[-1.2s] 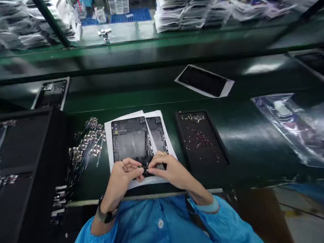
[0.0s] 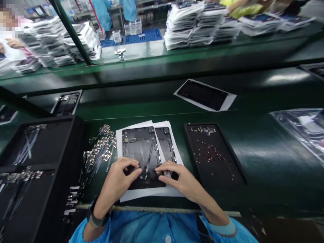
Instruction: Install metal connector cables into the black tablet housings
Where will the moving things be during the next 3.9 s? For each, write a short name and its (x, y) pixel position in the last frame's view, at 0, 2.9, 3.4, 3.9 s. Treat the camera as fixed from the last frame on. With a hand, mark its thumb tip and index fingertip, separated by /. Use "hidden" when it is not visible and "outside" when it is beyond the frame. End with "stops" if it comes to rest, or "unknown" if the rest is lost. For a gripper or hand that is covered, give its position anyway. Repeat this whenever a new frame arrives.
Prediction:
black tablet housing on white sheet: (204, 95) hidden hidden (117, 123)
right hand: (158, 176)/(154, 172) (195, 174)/(190, 175) (204, 146)/(186, 139) (152, 143)/(150, 133)

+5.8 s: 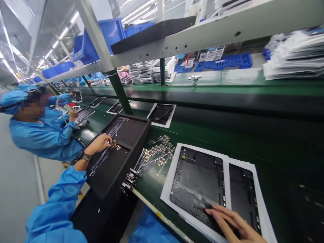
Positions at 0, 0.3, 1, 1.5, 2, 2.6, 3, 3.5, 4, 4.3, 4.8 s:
flat cable with metal connector: hidden (107, 141) (130, 172) (207, 205) (211, 210) (212, 212) (211, 213) (215, 216) (216, 217) (217, 218) (218, 220)
left hand: (110, 145)/(112, 143) (106, 142)/(106, 141) (131, 171)/(124, 166) (207, 202)/(197, 195) (212, 205)/(202, 203) (215, 207)/(202, 204) (213, 209)/(202, 206) (220, 212)/(206, 208) (222, 214)/(207, 209) (224, 215)/(208, 210) (223, 217)/(208, 211)

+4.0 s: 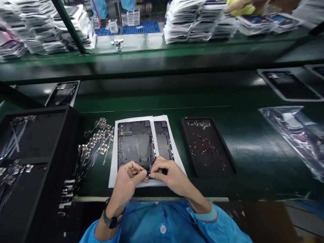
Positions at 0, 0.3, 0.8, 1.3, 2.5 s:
flat cable with metal connector: (148, 173) (149, 173) (150, 174) (149, 174) (106, 102)
left hand: (149, 169)/(141, 172) (151, 170)/(142, 172) (150, 171)/(142, 173) (150, 171)/(142, 172) (127, 123)/(125, 122)
right hand: (148, 173)/(149, 177) (148, 173)/(150, 177) (150, 175)/(151, 179) (149, 175)/(150, 178) (158, 160)/(154, 164)

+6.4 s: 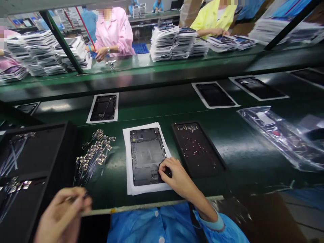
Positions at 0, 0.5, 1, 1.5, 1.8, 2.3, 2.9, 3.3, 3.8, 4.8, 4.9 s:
flat cable with metal connector: (84, 196) (145, 166) (155, 169) (158, 170) (158, 171) (158, 171) (159, 172) (159, 172) (160, 172) (153, 173) (153, 173)
left hand: (97, 189)/(90, 185) (146, 168)/(138, 168) (154, 169)/(145, 168) (159, 169)/(154, 168) (160, 169)/(154, 169) (159, 169)/(153, 170) (160, 170)/(154, 170) (160, 170)/(154, 170) (162, 170)/(155, 171) (144, 162)/(143, 161) (134, 146)/(132, 143)
right hand: (162, 169)/(162, 174) (159, 173)/(156, 174) (159, 174)/(157, 176) (160, 173)/(159, 176) (161, 173)/(160, 176) (161, 173)/(160, 176) (161, 173)/(160, 175) (160, 172)/(160, 175) (161, 173)/(162, 176) (170, 159)/(167, 157) (172, 156)/(169, 152)

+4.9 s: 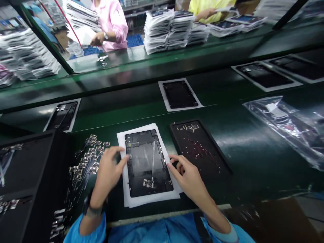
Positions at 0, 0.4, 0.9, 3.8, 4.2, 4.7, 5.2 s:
black tablet housing on white sheet: (147, 163) (148, 166) (148, 167) (45, 127) stops
black tablet housing on white sheet: (180, 95) (180, 95) (180, 95) (144, 104) (124, 162) (127, 168) (129, 164)
left hand: (128, 154)/(126, 150) (122, 134)/(122, 136) (126, 133)/(125, 134) (127, 101)/(128, 106) (106, 182)/(108, 178) (108, 194)/(107, 187) outside
right hand: (170, 163)/(167, 158) (169, 159)/(169, 164) (168, 160)/(168, 160) (183, 182)/(177, 180) (170, 176)/(166, 177) (141, 170)/(144, 172) (137, 175)/(141, 174)

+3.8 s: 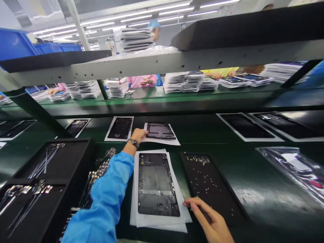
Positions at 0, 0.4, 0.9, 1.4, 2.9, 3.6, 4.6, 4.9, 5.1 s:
black tablet housing on white sheet: (161, 132) (139, 175) (138, 184) (140, 180) stops
flat cable with metal connector: hidden hidden hidden (10, 194) hidden (145, 196) (145, 198) stops
left hand: (149, 127)/(148, 130) (125, 187)/(124, 186) (120, 202)/(120, 196) (7, 208)/(18, 196) unknown
right hand: (189, 203)/(185, 205) (179, 195)/(175, 199) (152, 188)/(154, 191) (148, 191)/(151, 194) (149, 197)/(149, 201) (148, 200)/(146, 203) stops

